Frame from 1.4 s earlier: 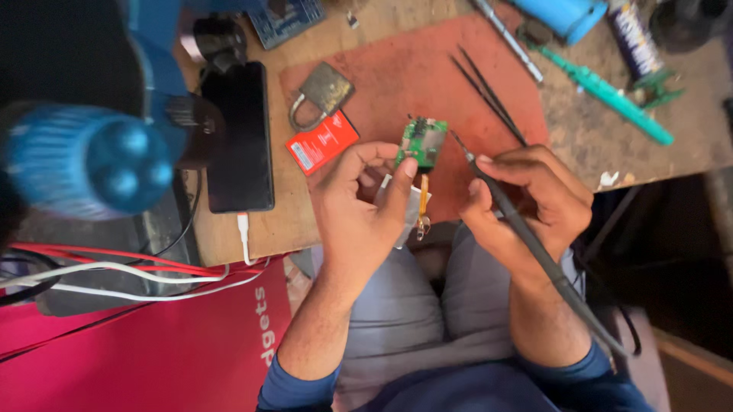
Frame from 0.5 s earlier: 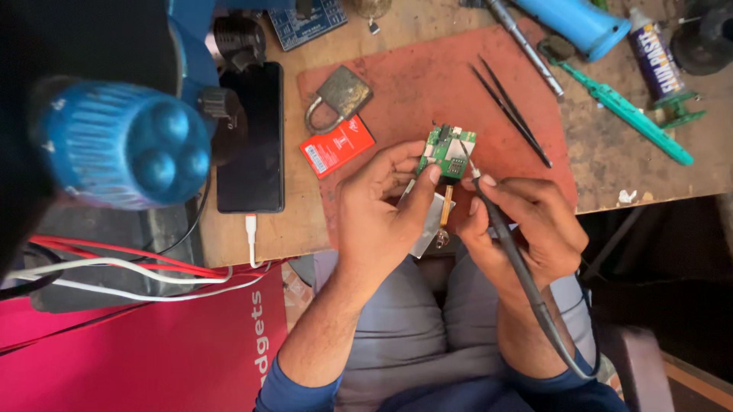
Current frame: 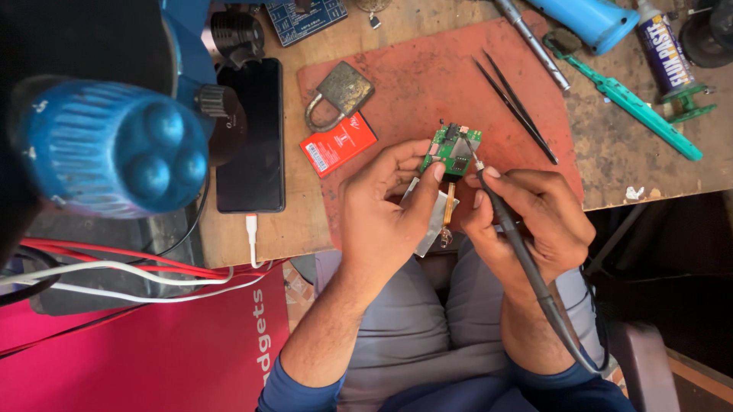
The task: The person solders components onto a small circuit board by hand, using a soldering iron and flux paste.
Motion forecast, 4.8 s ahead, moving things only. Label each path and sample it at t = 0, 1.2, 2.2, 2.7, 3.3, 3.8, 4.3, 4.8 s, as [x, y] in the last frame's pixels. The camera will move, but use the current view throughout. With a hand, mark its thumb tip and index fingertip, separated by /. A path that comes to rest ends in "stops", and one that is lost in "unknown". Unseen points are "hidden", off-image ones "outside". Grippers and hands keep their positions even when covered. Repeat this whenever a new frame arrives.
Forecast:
small green circuit board with attached display: [454, 151] [454, 153] [443, 162] [446, 161] [443, 163] [445, 166] stops
dark gray soldering iron: [515, 239] [516, 241] outside outside outside [543, 260] [520, 254] [518, 252]
right hand: [474, 191]/[495, 168] [476, 191]/[495, 171] outside outside outside [497, 192]/[513, 178] [477, 196]/[492, 185] [474, 199]/[489, 185]

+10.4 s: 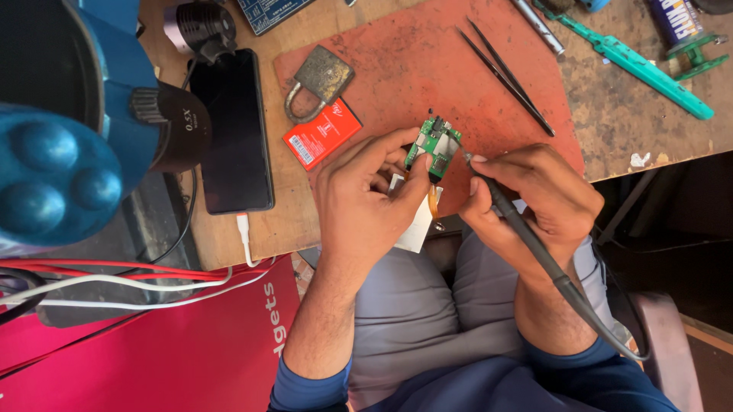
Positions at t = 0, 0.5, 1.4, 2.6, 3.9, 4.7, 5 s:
dark gray soldering iron: [526, 232] [535, 234] [509, 244] [509, 242] [508, 236] [516, 246] [515, 244]
left hand: [425, 161]/[417, 130] [423, 160]/[415, 134] [422, 161]/[411, 150] [424, 164]/[412, 148] [419, 157]/[412, 140] [420, 163]/[413, 146] [421, 163]/[414, 148]
right hand: [470, 177]/[483, 157] [479, 179]/[491, 160] [460, 195]/[481, 180] [461, 185]/[480, 174] [464, 178]/[479, 168] stops

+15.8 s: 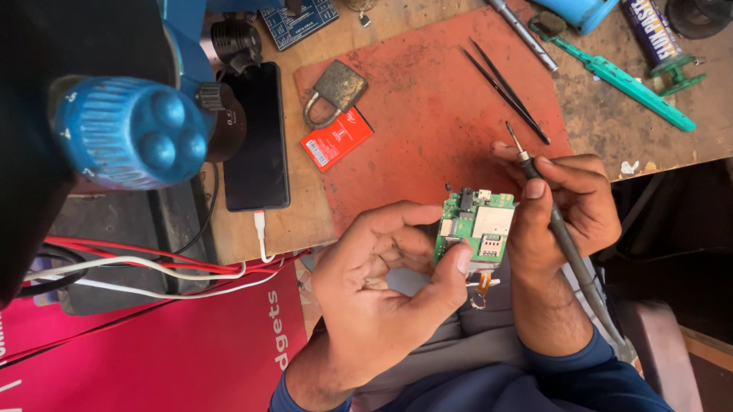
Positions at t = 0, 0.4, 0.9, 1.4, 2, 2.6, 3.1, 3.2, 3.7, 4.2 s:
small green circuit board with attached display: [475, 229] [476, 233] [453, 192] [425, 158] stops
dark gray soldering iron: [561, 233] [559, 234] [565, 234] [517, 237] [510, 232] stops
left hand: [465, 257]/[436, 211] [464, 263]/[436, 214] [441, 206]/[428, 171] [421, 167]/[411, 142] stops
right hand: [538, 176]/[538, 168] [535, 177]/[534, 172] [538, 177]/[542, 163] [467, 187]/[475, 173] [461, 185]/[468, 169] stops

